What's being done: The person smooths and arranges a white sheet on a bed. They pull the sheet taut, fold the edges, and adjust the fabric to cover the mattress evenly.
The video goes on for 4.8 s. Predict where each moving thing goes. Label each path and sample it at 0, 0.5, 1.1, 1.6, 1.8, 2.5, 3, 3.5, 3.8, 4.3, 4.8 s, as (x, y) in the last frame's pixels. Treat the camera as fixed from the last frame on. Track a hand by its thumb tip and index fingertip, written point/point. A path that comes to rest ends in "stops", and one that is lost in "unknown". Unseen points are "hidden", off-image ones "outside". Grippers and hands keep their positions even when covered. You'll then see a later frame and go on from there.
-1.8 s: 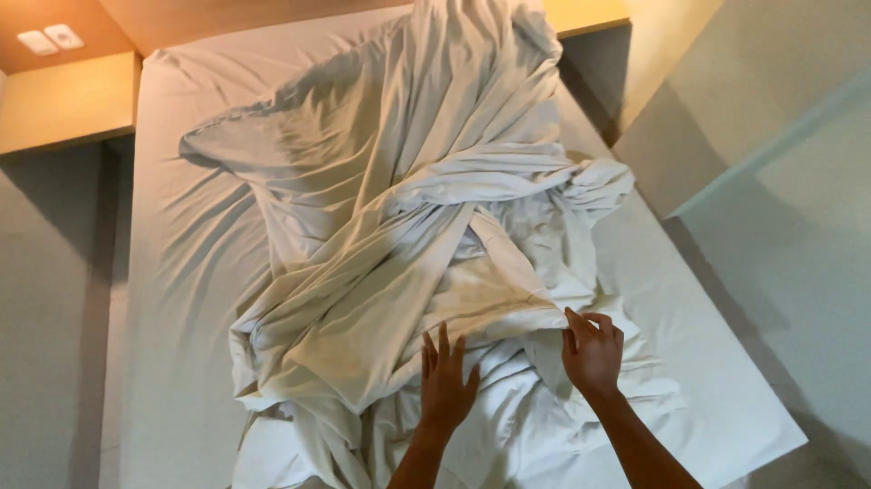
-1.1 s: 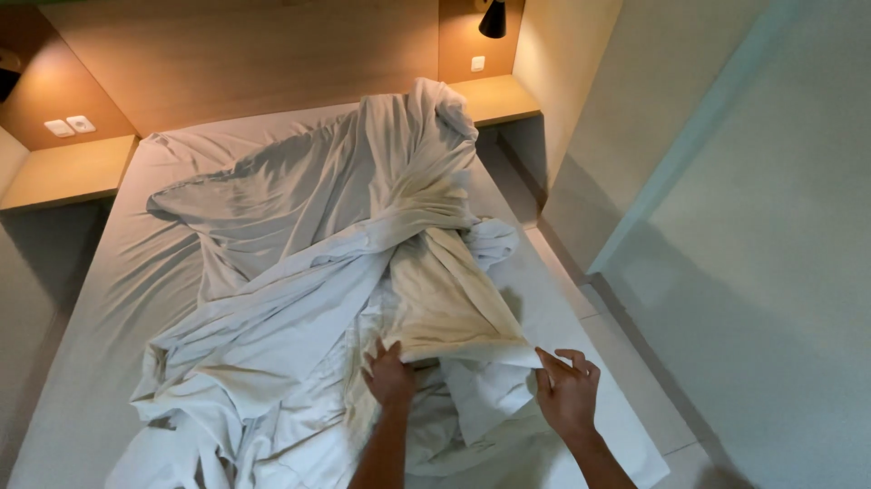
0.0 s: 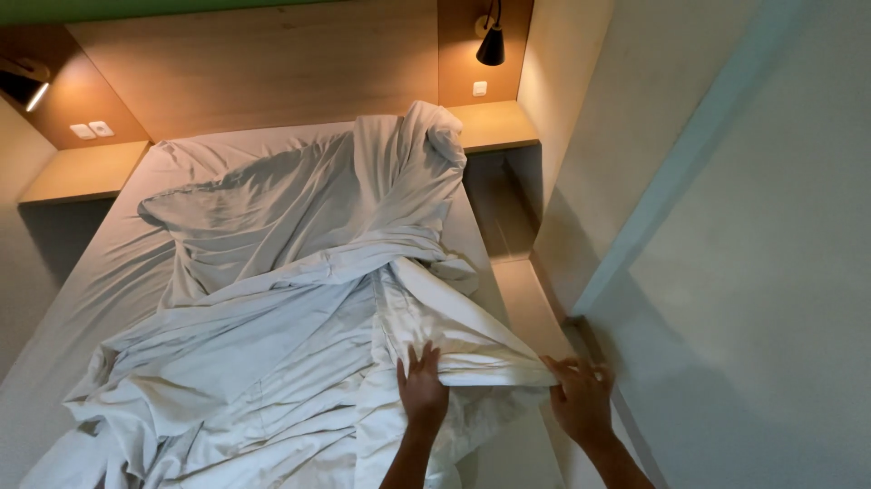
large white top sheet: (306, 299) (363, 296) (422, 299) (417, 292) (416, 281) (414, 264) (412, 243) (414, 234) (437, 221) (431, 217) (418, 228)
left hand: (439, 384)/(437, 349) (514, 354)/(519, 319) (624, 350)/(627, 323) (634, 368)/(620, 328) (559, 348)/(542, 310) (530, 300)/(531, 265) (559, 270)/(563, 243) (560, 256)/(551, 234) (559, 220)/(534, 210) (550, 228)/(541, 218) (567, 232)/(561, 220)
right hand: (556, 387)/(544, 358) (597, 376)/(584, 354) (631, 334)/(597, 292) (605, 314)/(584, 306) (604, 299)/(586, 289) (596, 289)/(570, 282) (524, 244)/(499, 247) (527, 219)/(521, 218) (547, 214)/(540, 209) (528, 218)/(515, 214) (549, 199)/(540, 200)

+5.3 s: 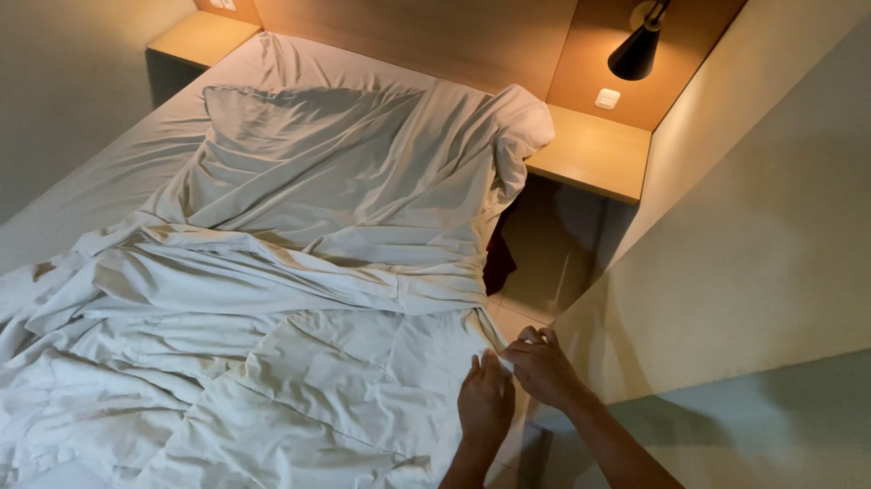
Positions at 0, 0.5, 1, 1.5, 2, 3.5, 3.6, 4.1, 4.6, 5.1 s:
large white top sheet: (293, 278) (281, 276) (296, 266) (327, 258) (318, 253) (341, 241) (333, 244) (326, 257) (315, 285) (312, 300)
left hand: (506, 384)/(492, 354) (464, 384)/(466, 366) (504, 391)/(505, 379) (547, 402)/(534, 379) (498, 365)/(500, 362) (484, 326)/(491, 312) (491, 343)/(496, 328) (494, 387)/(499, 377) (426, 430)/(436, 409) outside/(497, 485)
right hand: (516, 364)/(505, 356) (483, 356)/(468, 345) (538, 332)/(530, 325) (559, 347)/(552, 335) (518, 356)/(511, 347) (528, 359)/(521, 348) (523, 357)/(520, 340) (513, 385)/(508, 358) (540, 453)/(543, 416) outside/(508, 480)

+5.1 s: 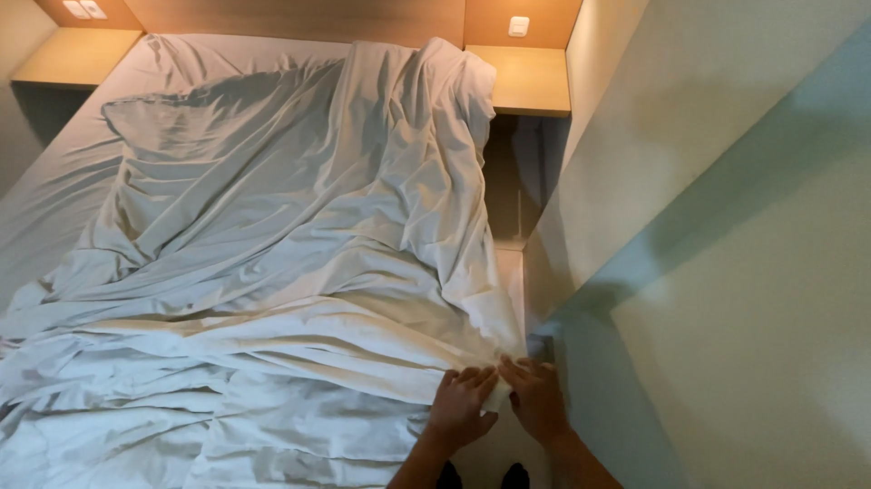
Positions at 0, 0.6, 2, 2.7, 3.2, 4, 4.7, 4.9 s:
large white top sheet: (279, 265) (280, 303) (234, 366) (247, 382) (242, 415) (188, 419) outside outside
left hand: (492, 408)/(492, 370) (461, 437)/(474, 413) (441, 478)/(438, 460) outside outside outside outside outside
right hand: (517, 389)/(501, 366) (528, 436)/(517, 408) outside outside outside outside outside outside

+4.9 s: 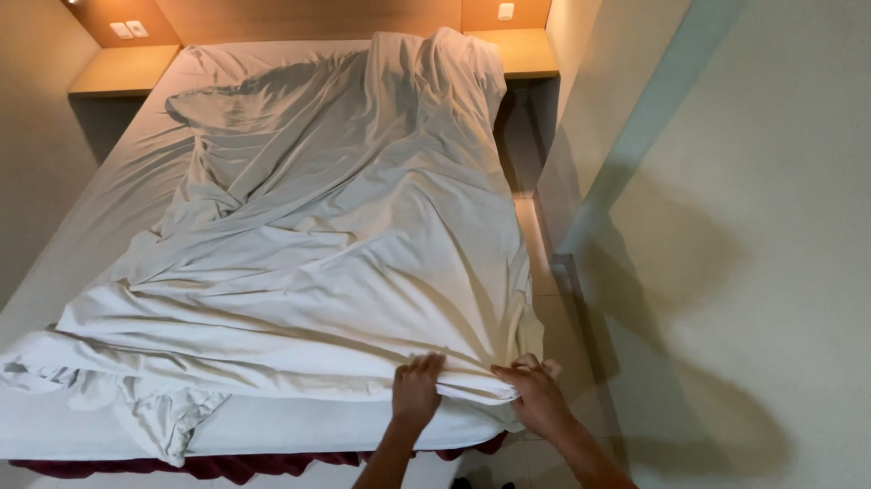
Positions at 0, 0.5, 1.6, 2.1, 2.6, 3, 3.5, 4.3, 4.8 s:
large white top sheet: (347, 238) (327, 244) (273, 280) (265, 281) (230, 316) (215, 326) (211, 327) (160, 353) (135, 352)
left hand: (434, 389)/(441, 355) (417, 390)/(426, 371) (358, 446)/(367, 428) (271, 421)/(282, 392) outside/(273, 472) outside outside/(178, 472) outside outside
right hand: (517, 395)/(494, 369) (458, 406)/(450, 348) (372, 453)/(375, 398) (369, 467)/(359, 432) outside/(295, 452) outside outside outside outside

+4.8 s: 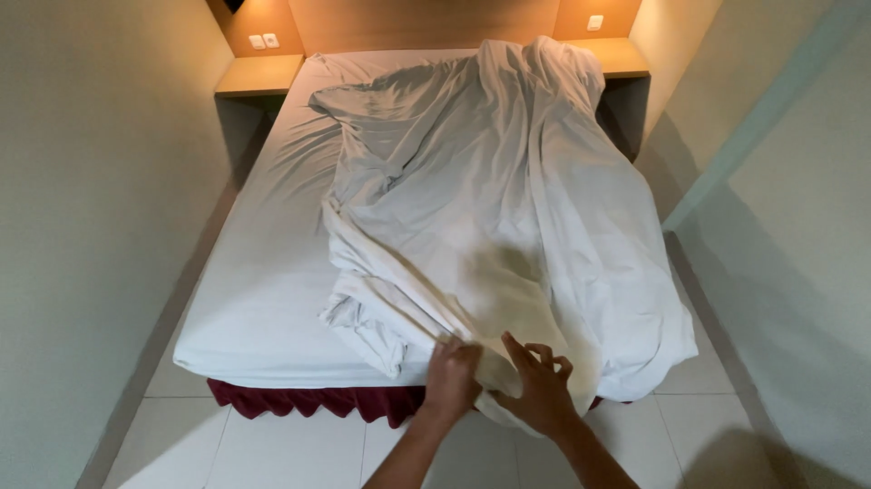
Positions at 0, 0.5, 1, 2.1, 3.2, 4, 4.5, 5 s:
large white top sheet: (501, 217) (480, 217) (468, 218) (467, 223) (467, 163) (451, 159) (444, 149) (424, 156)
left hand: (468, 371)/(479, 350) (385, 351)/(399, 336) (350, 362)/(365, 336) (341, 358)/(350, 334) (379, 273)/(385, 259) (364, 296)/(352, 279) (337, 283)/(333, 275) (312, 298)/(309, 288)
right hand: (501, 396)/(506, 333) (473, 398)/(455, 369) (420, 408)/(427, 344) (411, 392)/(418, 342) (434, 298)/(431, 261) (418, 270)/(410, 253) (406, 260)/(398, 241) (342, 274)/(330, 251)

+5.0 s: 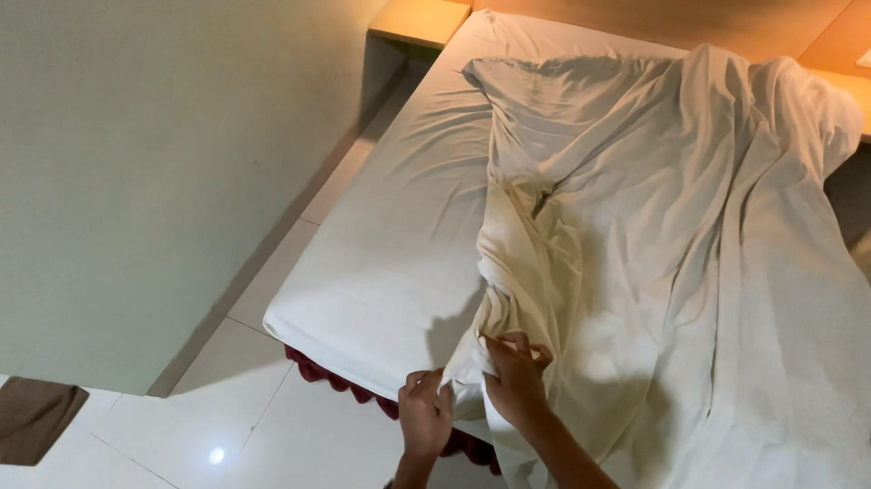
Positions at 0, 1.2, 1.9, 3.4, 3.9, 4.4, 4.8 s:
large white top sheet: (660, 258) (614, 309) (608, 315) (655, 286) (648, 265) (620, 257) (603, 258)
left hand: (445, 386)/(445, 370) (416, 382)/(430, 366) (382, 429)/(392, 411) (471, 358)/(472, 355) (467, 383)/(470, 374) (438, 316)/(440, 295) (450, 292)/(467, 276)
right hand: (491, 374)/(485, 338) (443, 449)/(437, 403) (400, 373)/(434, 365) (492, 374)/(509, 360) (519, 321)/(522, 316) (455, 325)/(455, 308) (444, 324)/(446, 305)

